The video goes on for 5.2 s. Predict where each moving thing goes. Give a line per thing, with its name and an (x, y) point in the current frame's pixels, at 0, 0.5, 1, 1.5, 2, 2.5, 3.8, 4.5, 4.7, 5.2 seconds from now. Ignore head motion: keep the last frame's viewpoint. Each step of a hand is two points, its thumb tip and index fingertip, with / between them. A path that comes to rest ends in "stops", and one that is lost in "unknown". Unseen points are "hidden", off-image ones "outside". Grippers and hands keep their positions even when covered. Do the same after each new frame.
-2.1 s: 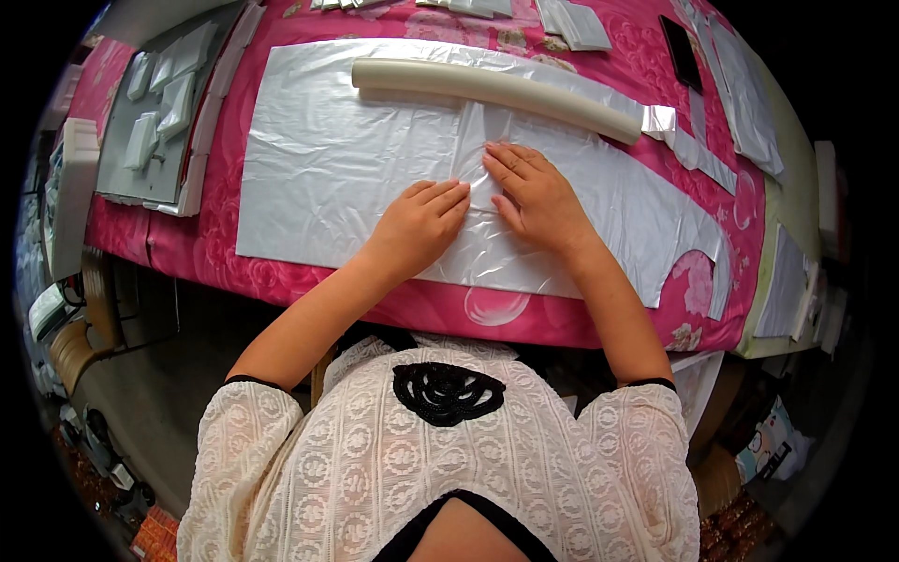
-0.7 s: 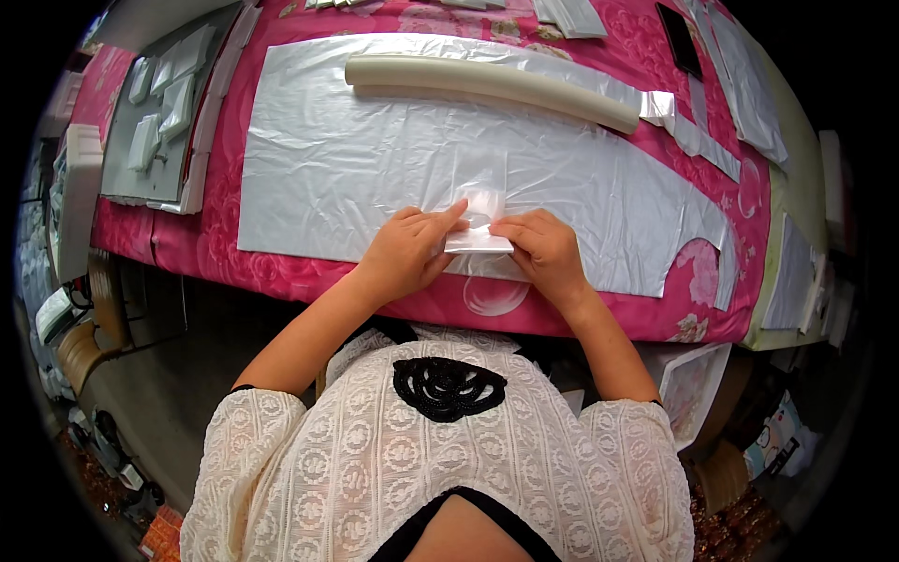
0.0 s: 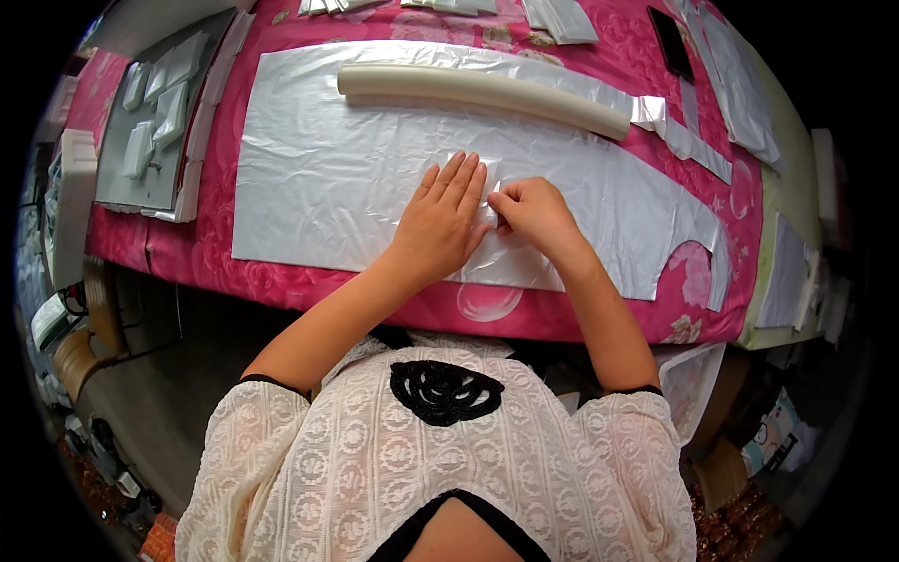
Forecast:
small folded white plastic bag: (480, 183) (483, 183) (454, 191) (473, 107) (493, 26) (567, 21) stops
stack of folded white plastic bags: (138, 150) (138, 150) (138, 150) (138, 150) (138, 150) (138, 150) (163, 136) (134, 125) (239, 145) (448, 225)
left hand: (481, 221)/(479, 161) (500, 248)/(474, 165) (425, 271)/(428, 234) (377, 322)/(385, 318) (375, 268)/(375, 233) (336, 241)/(335, 210) (165, 156)/(146, 155) (144, 141)/(126, 133) (235, 172)/(200, 121) (446, 241)/(428, 215)
right hand: (491, 195)/(495, 218) (486, 212)/(497, 218) (440, 193)/(450, 133) (361, 335)/(346, 282) (521, 29)/(520, 28) outside (530, 282)/(535, 253) (508, 279)/(507, 251) (452, 271)/(452, 229) (441, 249)/(464, 179)

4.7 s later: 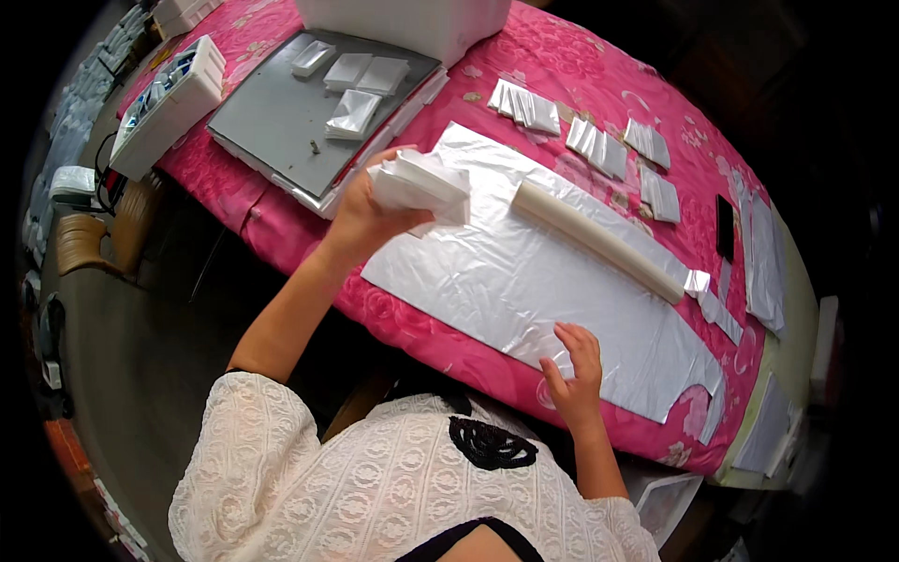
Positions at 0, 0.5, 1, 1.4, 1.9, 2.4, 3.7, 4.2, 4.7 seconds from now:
stack of folded white plastic bags: (421, 188) (551, 328) (542, 323) (536, 306) (544, 321) (553, 313) (557, 323) (559, 320) (582, 327)
left hand: (428, 212)/(408, 149) (542, 337)/(541, 314) (537, 339)/(538, 281) (543, 311)/(534, 283) (555, 346)/(543, 291) (536, 313)/(529, 297) (546, 336)/(551, 311) (549, 320)/(548, 305) (550, 327)/(548, 301)
right hand: (545, 361)/(560, 330) (556, 341)/(595, 299) (555, 353)/(585, 302) (544, 340)/(568, 323) (549, 338)/(557, 330) (580, 329)/(582, 315) (588, 334)/(589, 330) (600, 341)/(601, 336) (637, 337)/(638, 324)

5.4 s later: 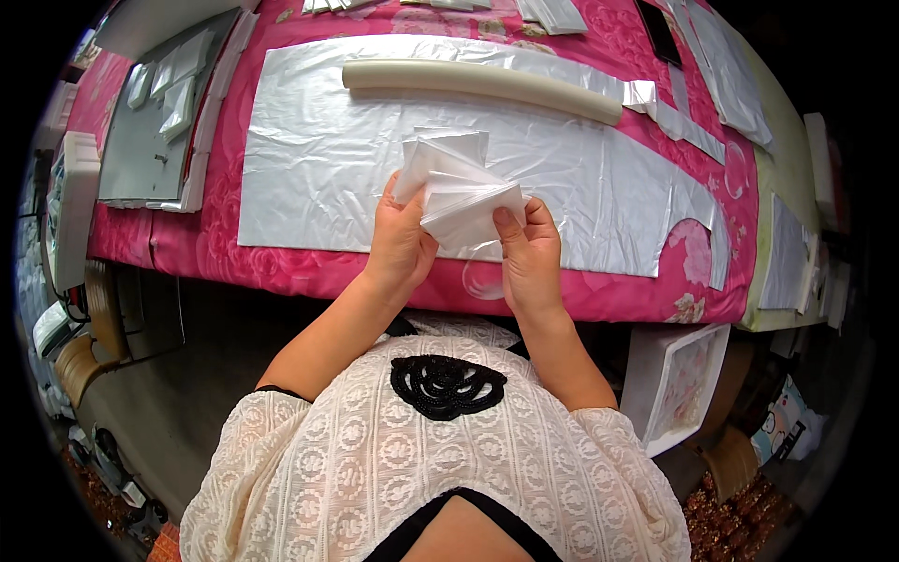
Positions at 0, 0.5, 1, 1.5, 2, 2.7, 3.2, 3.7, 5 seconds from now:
stack of folded white plastic bags: (457, 190) (477, 214) (490, 213) (467, 165) (473, 178) (481, 194) (484, 191) (482, 189) (145, 139)
left hand: (431, 181)/(428, 164) (395, 169)/(450, 171) (441, 195)/(458, 192) (435, 164)/(440, 146) (458, 187)/(464, 154) (467, 211)/(426, 130) (473, 205)/(464, 156) (460, 205)/(473, 162) (143, 146)/(146, 144)
right hand: (501, 206)/(507, 193) (524, 217)/(532, 205) (546, 200)/(548, 190) (527, 189)/(522, 175) (514, 170)/(523, 160) (492, 213)/(520, 148) (489, 206)/(493, 178) (487, 206)/(493, 178) (466, 219)/(463, 196)

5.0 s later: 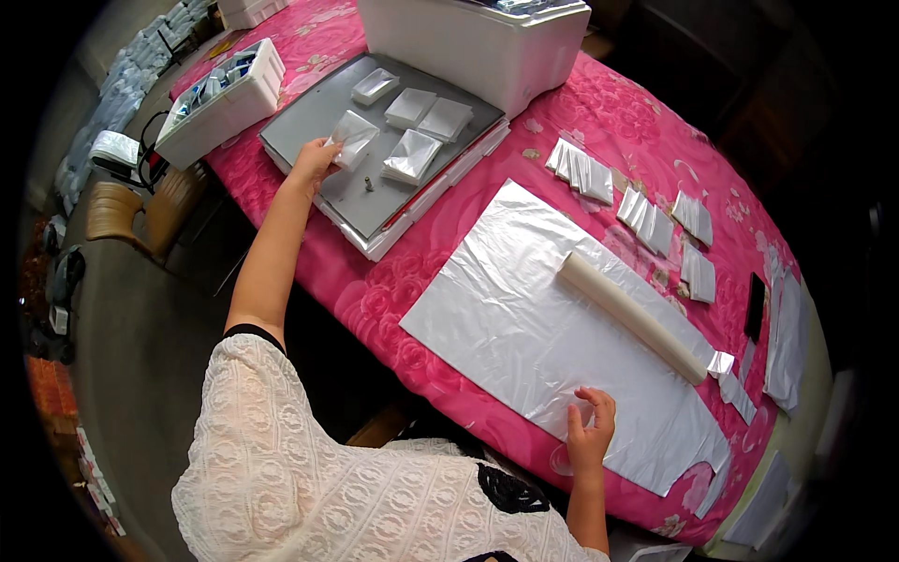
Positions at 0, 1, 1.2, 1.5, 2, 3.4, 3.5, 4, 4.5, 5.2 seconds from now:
long cream roller tube: (636, 318) (614, 348) (613, 376) (631, 401) (629, 401) (637, 404) (638, 409) (637, 417) stops
translucent white plastic vest bag: (569, 337) (569, 337) (569, 337) (569, 337) (569, 337) (579, 337) (581, 339) (598, 354) (607, 350) (622, 330)
left hand: (341, 141)/(340, 139) (583, 415)/(605, 367) (594, 423)/(618, 371) (601, 446)/(635, 402) (605, 443)/(636, 401) (476, 271)/(476, 267) (476, 251)/(481, 243) (616, 406)/(636, 374) (609, 411)/(634, 379) (609, 411)/(632, 376)
right hand: (572, 408)/(581, 393) (605, 424)/(626, 404) (599, 433)/(616, 408) (669, 429)/(691, 410) (712, 455)/(722, 447) (568, 475)/(577, 481) (571, 477)/(577, 482) (581, 474)/(583, 483) (690, 290)/(687, 285) (540, 337)/(554, 310)

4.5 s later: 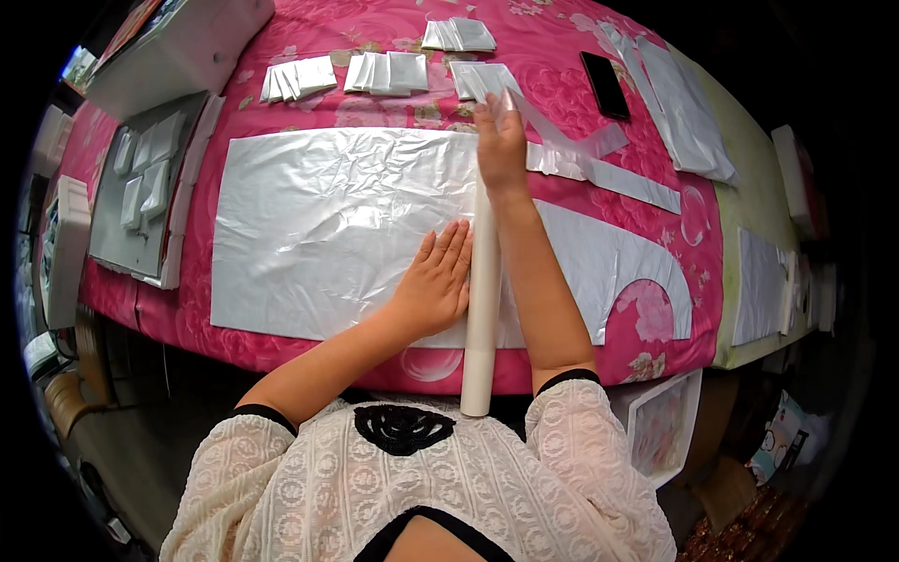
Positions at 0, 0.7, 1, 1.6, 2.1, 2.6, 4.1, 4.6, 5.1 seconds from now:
long cream roller tube: (483, 278) (483, 278) (483, 278) (483, 278) (483, 278) (429, 276) (303, 259) (351, 306) (342, 340)
translucent white plastic vest bag: (414, 222) (395, 196) (382, 219) (381, 236) (376, 243) (370, 245) (317, 240) (367, 275) (365, 294)
left hand: (460, 282)/(465, 233) (453, 285)/(450, 234) (317, 264)/(270, 223) (294, 257)/(276, 217) (287, 266)/(249, 222) (181, 292)/(181, 266) (261, 371)/(335, 367) (334, 358)/(349, 358) (327, 393)/(344, 390)
right hand: (459, 104)/(468, 102) (284, 268)/(287, 232) (281, 319)/(283, 259) (654, 140)/(648, 134) (494, 293)/(493, 241) (400, 320)/(381, 273) (293, 175)/(308, 151) (373, 196)/(389, 188) (404, 210)/(411, 218)

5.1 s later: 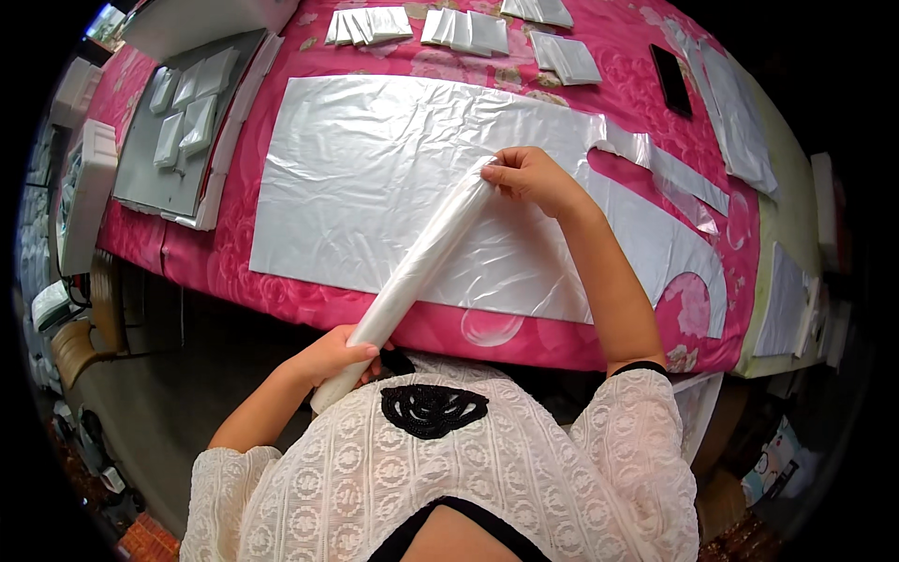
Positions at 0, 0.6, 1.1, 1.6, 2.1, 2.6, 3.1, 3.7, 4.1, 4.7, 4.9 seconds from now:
long cream roller tube: (396, 295) (438, 319) (468, 236) (473, 243) (492, 262) (489, 106) stops
translucent white plastic vest bag: (428, 250) (494, 214) (477, 203) (475, 210) (468, 222) (464, 223) (465, 240) (468, 219) (479, 200) (473, 226) (472, 241)
left hand: (377, 350)/(389, 349) (345, 353)/(351, 327) (462, 350)/(480, 283) (463, 364)/(480, 301) (461, 355)/(483, 304) (437, 357)/(455, 326) (439, 357)/(449, 310) (445, 238)/(453, 226) (472, 284)/(472, 225) (447, 276)/(456, 246) (447, 285)/(460, 271)
right hand: (482, 169)/(486, 178) (567, 125)/(565, 128) (510, 127)/(513, 128) (506, 264)/(494, 224) (533, 277)/(512, 248) (518, 130)/(504, 98) (476, 279)/(460, 257) (491, 239)/(487, 239) (489, 221)/(491, 235) (494, 275)/(490, 257) (493, 282)/(477, 263)

